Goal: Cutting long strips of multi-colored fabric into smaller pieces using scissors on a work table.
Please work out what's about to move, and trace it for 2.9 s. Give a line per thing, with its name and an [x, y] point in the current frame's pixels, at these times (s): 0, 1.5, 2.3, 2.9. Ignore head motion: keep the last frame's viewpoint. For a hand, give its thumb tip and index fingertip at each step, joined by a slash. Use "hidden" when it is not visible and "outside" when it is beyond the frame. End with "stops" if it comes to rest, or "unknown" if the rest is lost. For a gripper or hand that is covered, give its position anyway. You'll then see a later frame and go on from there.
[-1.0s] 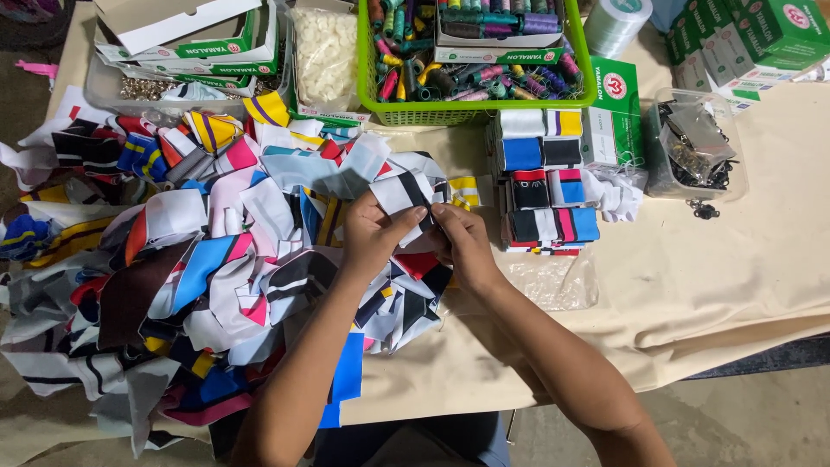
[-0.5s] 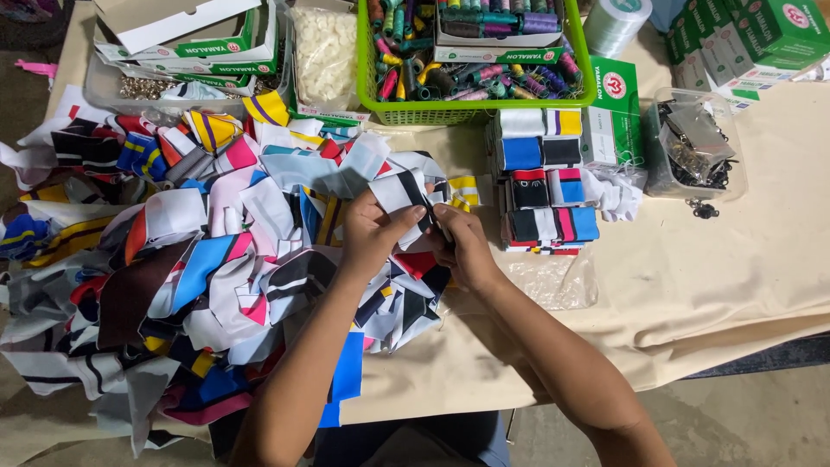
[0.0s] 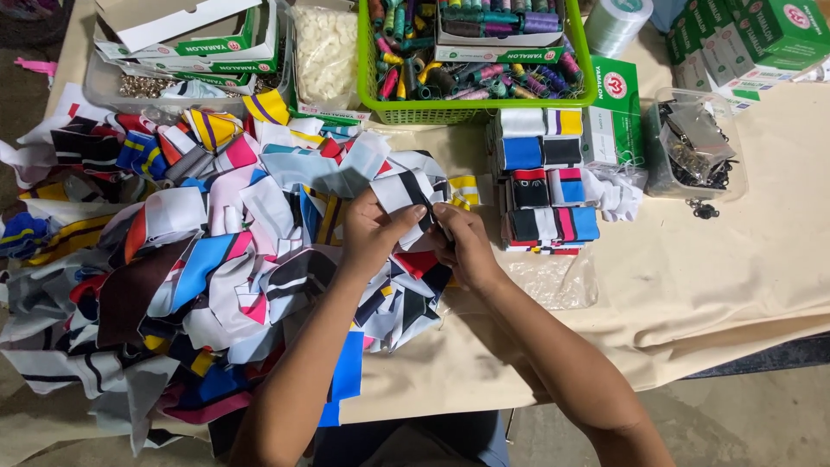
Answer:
left hand: [427, 209]/[414, 191] [436, 220]/[424, 196] [442, 223]/[430, 201] [437, 228]/[429, 193]
right hand: [435, 206]/[429, 232] [440, 203]/[437, 230] [443, 201]/[442, 231] [445, 203]/[449, 229]

